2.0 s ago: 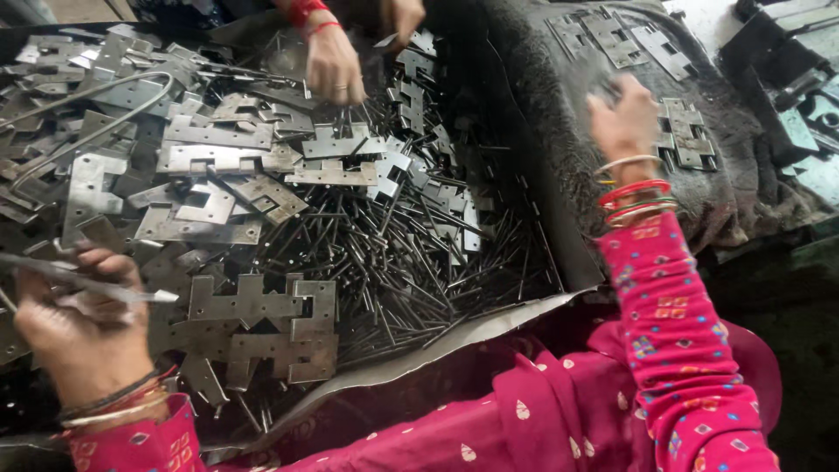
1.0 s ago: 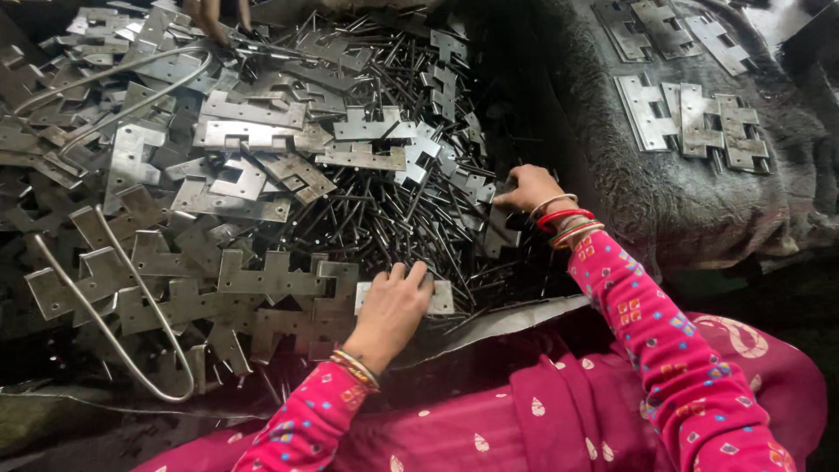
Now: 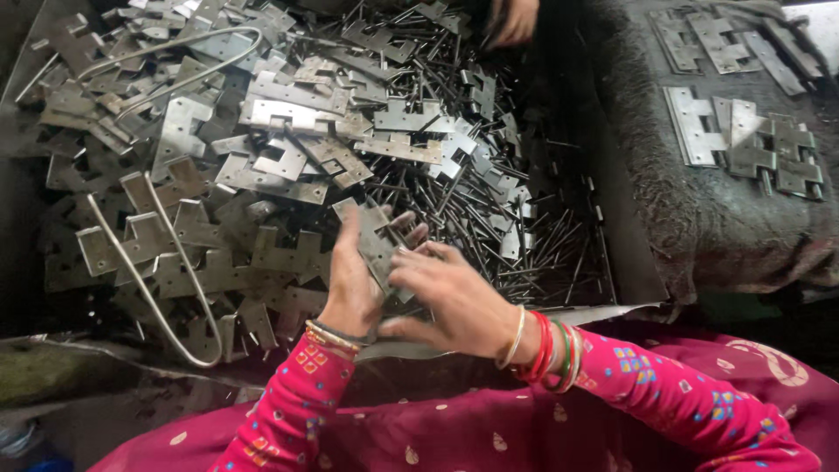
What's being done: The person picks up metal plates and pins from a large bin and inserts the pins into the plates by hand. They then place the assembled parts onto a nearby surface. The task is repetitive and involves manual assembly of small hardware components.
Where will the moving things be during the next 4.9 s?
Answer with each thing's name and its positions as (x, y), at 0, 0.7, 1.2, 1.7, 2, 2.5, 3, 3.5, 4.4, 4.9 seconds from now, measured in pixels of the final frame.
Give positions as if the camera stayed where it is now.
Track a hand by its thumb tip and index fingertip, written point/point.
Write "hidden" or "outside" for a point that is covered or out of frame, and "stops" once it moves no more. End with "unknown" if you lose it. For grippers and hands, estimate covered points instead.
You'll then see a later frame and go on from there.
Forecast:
long notched hinge plate: (367, 243) (429, 206) (656, 73) (687, 102) (706, 120) stops
short notched hinge plate: (391, 249) (459, 211) (649, 87) (685, 111) (706, 124) stops
steel hinge pin: (389, 229) (449, 192) hidden hidden hidden hidden hidden hidden hidden hidden
long notched hinge plate: (295, 257) (329, 258) (348, 259) (427, 211) (325, 166) (398, 206) (448, 271) (415, 224) (386, 243) (387, 248)
short notched hinge plate: hidden hidden hidden hidden hidden (518, 206) (513, 198) (479, 196) (512, 277) (512, 277)
left hand: (351, 210)/(386, 211) (382, 254)/(365, 240) (387, 267)/(366, 240) (360, 208)/(357, 174) (319, 216)/(321, 150) (416, 238)/(411, 232) (445, 276)/(445, 272) (421, 243)/(414, 235) (406, 228)/(413, 217) (401, 229)/(407, 215)
right hand: (395, 327)/(400, 287) (457, 208)/(455, 194) (648, 89)/(661, 79) (640, 102)/(650, 98) (526, 188)/(535, 170) (515, 198)/(524, 192) (518, 191)/(533, 189) (519, 193)/(535, 192) (474, 263)/(465, 222) (489, 178)/(499, 170)

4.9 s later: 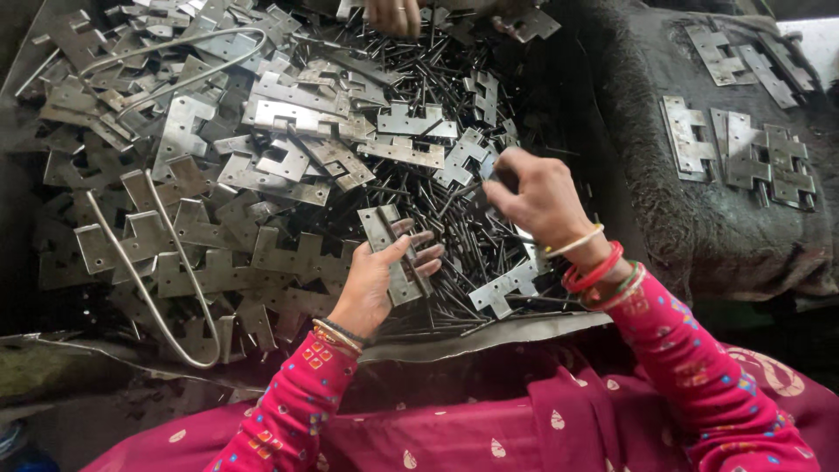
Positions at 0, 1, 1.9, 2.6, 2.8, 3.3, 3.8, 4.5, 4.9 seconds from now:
long notched hinge plate: (391, 253) (370, 238) (450, 194) (692, 130) (698, 130) (698, 130) hidden hidden hidden
short notched hinge plate: (506, 287) (506, 287) (506, 287) (506, 287) (506, 287) (494, 284) (494, 258) (485, 223) (455, 230)
steel hinge pin: (404, 253) (390, 230) (465, 181) (657, 138) (709, 126) hidden hidden hidden hidden
short notched hinge plate: (498, 177) (390, 257) (477, 198) (719, 124) (716, 132) (716, 132) hidden hidden hidden
long notched hinge plate: (299, 261) (299, 261) hidden (351, 178) (362, 164) (397, 218) (430, 275) (343, 231) (401, 264)
steel hinge pin: hidden hidden hidden hidden hidden hidden hidden (382, 224) (418, 267)
left hand: (404, 235)/(410, 221) (364, 214)/(401, 214) (358, 245)/(360, 227) (299, 185)/(292, 158) (350, 219)/(348, 175) (412, 246)/(414, 199) (425, 295)/(413, 280) (346, 203)/(360, 207) (404, 225)/(423, 234)
right hand: (491, 186)/(501, 179) (398, 308)/(403, 271) (465, 193)/(461, 180) (715, 109)/(758, 92) (581, 139)/(590, 126) (513, 285)/(493, 259) (522, 261)/(521, 252) (493, 220)/(493, 221) (467, 244)/(472, 239)

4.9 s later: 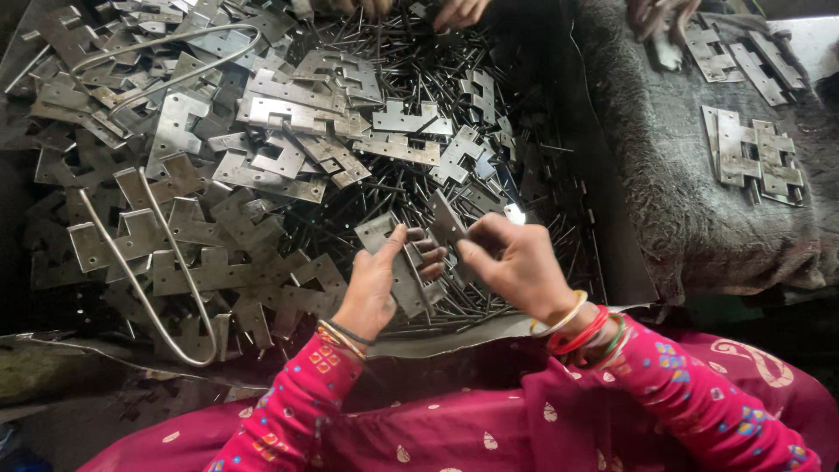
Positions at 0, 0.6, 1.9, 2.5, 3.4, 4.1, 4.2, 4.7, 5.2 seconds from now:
short notched hinge plate: (452, 233) (417, 277) (714, 125) (697, 140) hidden hidden hidden hidden hidden
long notched hinge plate: (396, 266) (400, 254) (690, 133) (680, 141) hidden hidden hidden hidden hidden
steel hinge pin: (413, 269) (421, 253) (712, 117) (691, 141) hidden hidden hidden hidden hidden
long notched hinge plate: hidden hidden (394, 223) (314, 205) (426, 238) (436, 292) (423, 282) (451, 234) (640, 102)
short notched hinge plate: hidden hidden hidden (540, 241) (531, 191) (454, 283) (440, 281) (479, 239) (669, 104)
steel hinge pin: hidden hidden hidden hidden hidden (448, 273) (440, 274) (473, 217) hidden
left hand: (399, 227)/(418, 235) (393, 223)/(423, 221) (337, 196)/(359, 198) (304, 199)/(312, 184) (432, 255)/(427, 252) (430, 248)/(460, 256) (416, 242)/(444, 249) (365, 247)/(346, 240) (306, 213)/(294, 188)
right hand: (463, 247)/(467, 241) (438, 274)/(432, 257) (708, 132)/(727, 121) (533, 249)/(556, 221) (534, 194)/(544, 182) (456, 239)/(456, 221) (464, 241)/(461, 232) (473, 247)/(467, 237) (662, 108)/(674, 105)

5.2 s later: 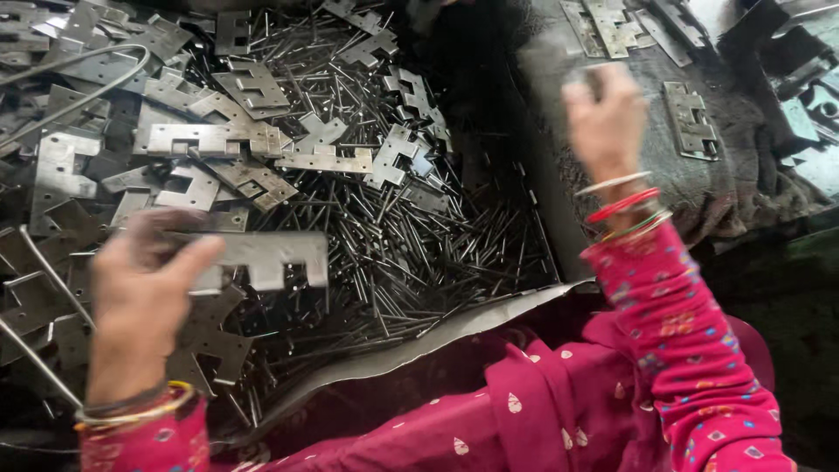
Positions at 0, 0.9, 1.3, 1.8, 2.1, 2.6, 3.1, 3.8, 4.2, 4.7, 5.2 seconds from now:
long notched hinge plate: (551, 81) (635, 109) stops
short notched hinge plate: (577, 81) (649, 106) stops
long notched hinge plate: (256, 258) (357, 263) (367, 296) (265, 252) (371, 292) (346, 267) (381, 236) (591, 102) stops
short notched hinge plate: hidden hidden (501, 199) (439, 215) (416, 280) (373, 288) (405, 231) (623, 97) (613, 104) stops
steel hinge pin: hidden hidden hidden (300, 256) (388, 293) (364, 264) (395, 217) (613, 88) (604, 97) stops
long notched hinge plate: hidden hidden hidden hidden hidden hidden hidden (164, 231) (254, 263) (257, 242) (260, 247)
left hand: (217, 245)/(200, 219) (365, 279)/(356, 276) (381, 298)/(383, 295) (268, 222)/(288, 222) (365, 260)/(390, 258) (343, 244)/(369, 240) (239, 282)/(225, 274) (150, 241)/(144, 258) (188, 237)/(198, 243) (225, 256)/(228, 244) (207, 212)/(271, 221)
right hand: (575, 84)/(587, 80) (524, 201)/(527, 203) (501, 209)/(510, 196) (452, 189)/(450, 183) (401, 235)/(406, 230) (382, 288)/(374, 274) (398, 243)/(395, 228) (615, 114)/(627, 103) (504, 162)/(518, 149) (515, 285)/(519, 259) (489, 197)/(484, 192)

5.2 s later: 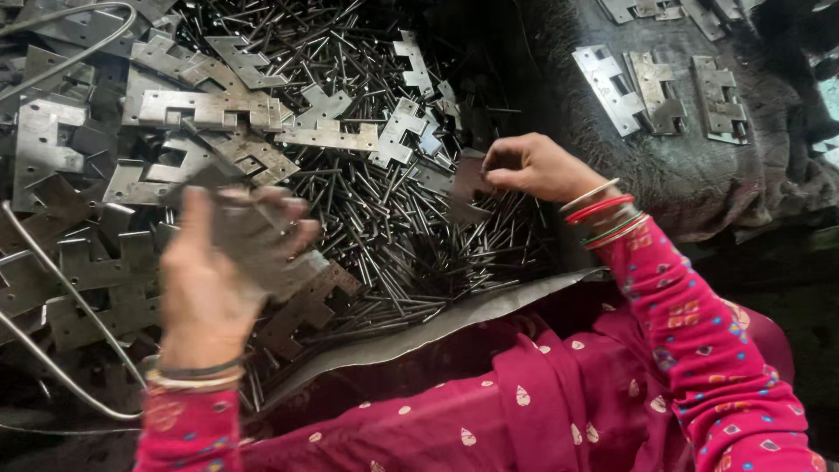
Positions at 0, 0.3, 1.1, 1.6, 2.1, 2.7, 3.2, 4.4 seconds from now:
long notched hinge plate: (246, 236) (378, 292) (341, 272) (346, 266) (402, 205) (688, 35) hidden hidden
short notched hinge plate: (469, 187) (454, 198) (382, 202) (375, 274) (429, 204) (718, 40) hidden hidden
steel hinge pin: hidden hidden (356, 264) (367, 250) (424, 181) hidden hidden hidden
long notched hinge plate: hidden hidden hidden hidden hidden (315, 213) (191, 160) (381, 303)
left hand: (189, 198)/(259, 208) (396, 298)/(406, 290) (329, 234)/(355, 231) (332, 231)/(361, 226) (331, 277)/(303, 257) (297, 209)/(298, 208) (184, 199)/(182, 190) (385, 312)/(388, 300)
right hand: (491, 185)/(486, 180) (480, 225)/(477, 211) (413, 227)/(405, 221) (390, 260)/(385, 236) (428, 209)/(423, 202) (715, 44)/(723, 42) (776, 93)/(813, 87) (441, 195)/(459, 171)

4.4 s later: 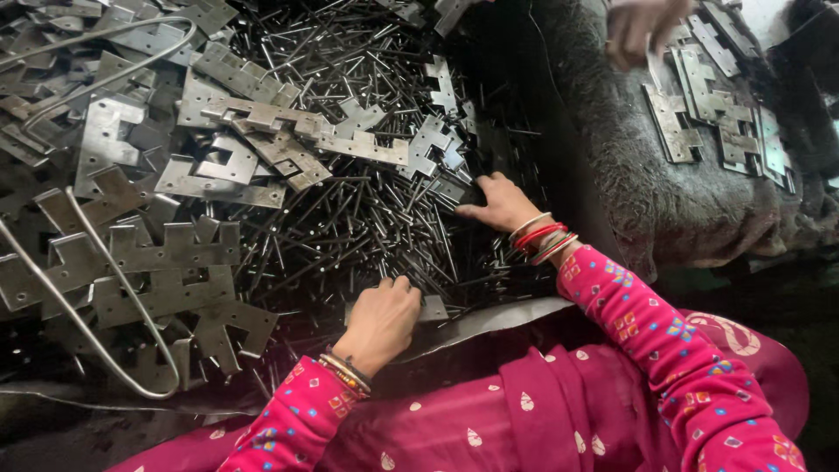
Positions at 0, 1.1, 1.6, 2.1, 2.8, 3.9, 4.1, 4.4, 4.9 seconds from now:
long notched hinge plate: (397, 309) (421, 282) (345, 265) (358, 250) (467, 138) (646, 102) stops
short notched hinge plate: (454, 191) (472, 209) (395, 204) (391, 272) (485, 142) (658, 101) stops
steel hinge pin: hidden hidden (352, 246) (386, 227) (481, 128) hidden hidden hidden hidden
long notched hinge plate: hidden hidden hidden hidden (221, 189) (258, 230) (313, 215) (357, 228) (305, 193)
short notched hinge plate: hidden (429, 150) (429, 150) (429, 150) (429, 150) (430, 144) (452, 165) (470, 178) (449, 207)
left hand: (401, 318)/(405, 307) (419, 303)/(411, 289) (356, 235)/(378, 226) (364, 225)/(396, 225) (214, 190)/(209, 184) (236, 220)/(232, 188) (331, 230)/(330, 211) (345, 231)/(354, 211) (343, 210)/(334, 200)
right hand: (460, 210)/(479, 187) (497, 203)/(503, 196) (430, 225)/(426, 221) (398, 278)/(385, 259) (485, 156)/(487, 146) (434, 183)/(424, 146) (447, 191)/(438, 150) (474, 182)/(469, 156) (512, 222)/(517, 223)

